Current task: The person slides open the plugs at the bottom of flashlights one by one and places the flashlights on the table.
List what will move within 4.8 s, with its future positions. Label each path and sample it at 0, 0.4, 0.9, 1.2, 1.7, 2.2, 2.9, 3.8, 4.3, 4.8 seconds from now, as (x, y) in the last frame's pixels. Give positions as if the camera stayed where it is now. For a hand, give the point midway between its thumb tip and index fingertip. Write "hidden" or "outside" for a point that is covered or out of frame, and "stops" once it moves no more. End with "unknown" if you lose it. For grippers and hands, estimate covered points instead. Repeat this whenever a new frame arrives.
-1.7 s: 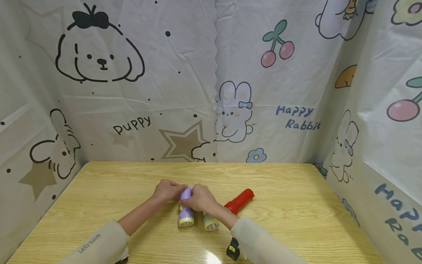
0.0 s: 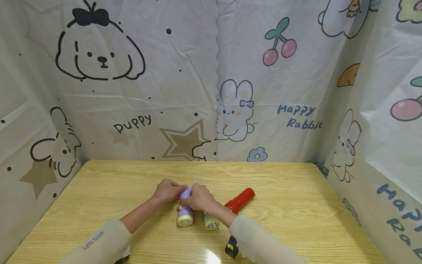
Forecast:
right hand: (182, 199) (181, 199) (180, 200) (179, 200) (178, 200) (181, 197) (189, 186) (197, 185) (200, 194) (200, 197)

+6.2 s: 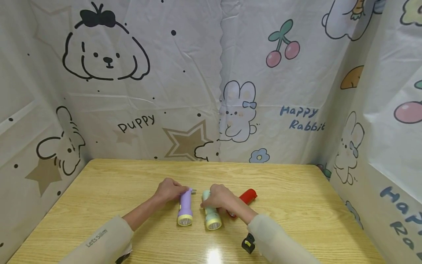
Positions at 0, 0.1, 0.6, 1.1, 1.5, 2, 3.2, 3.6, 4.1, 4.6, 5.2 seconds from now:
mint green flashlight: (210, 210) (210, 210) (210, 210) (212, 208) (212, 206) (212, 204) (213, 202) (214, 200) (214, 196) (213, 194) (214, 187)
left hand: (182, 188) (182, 188) (182, 188) (182, 188) (182, 188) (183, 188) (182, 188) (181, 184) (181, 173) (180, 165) (186, 163)
right hand: (202, 201) (202, 201) (202, 201) (203, 200) (203, 198) (204, 197) (203, 195) (204, 194) (203, 190) (203, 187) (204, 180)

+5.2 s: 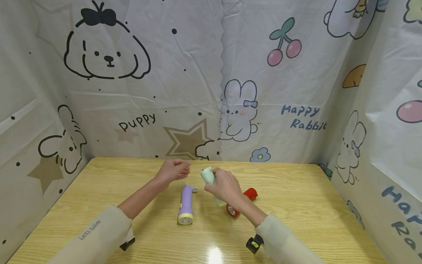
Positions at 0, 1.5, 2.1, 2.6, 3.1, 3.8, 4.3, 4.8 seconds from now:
mint green flashlight: (214, 186) (213, 174) (213, 174) (213, 173) (213, 173) (212, 172) stops
left hand: (186, 162) (197, 163) stops
right hand: (205, 179) (207, 170) stops

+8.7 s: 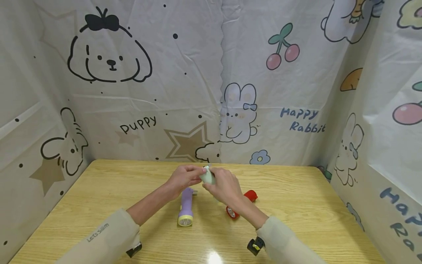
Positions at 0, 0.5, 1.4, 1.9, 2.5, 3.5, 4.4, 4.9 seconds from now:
mint green flashlight: (210, 180) (213, 185) (213, 191) (213, 193) (213, 195) (212, 196) (210, 199) (209, 200)
left hand: (202, 170) (203, 170) (204, 174) (205, 176) (205, 178) (205, 179) stops
right hand: (201, 177) (202, 177) (202, 183) (203, 186) (203, 187) (203, 188) stops

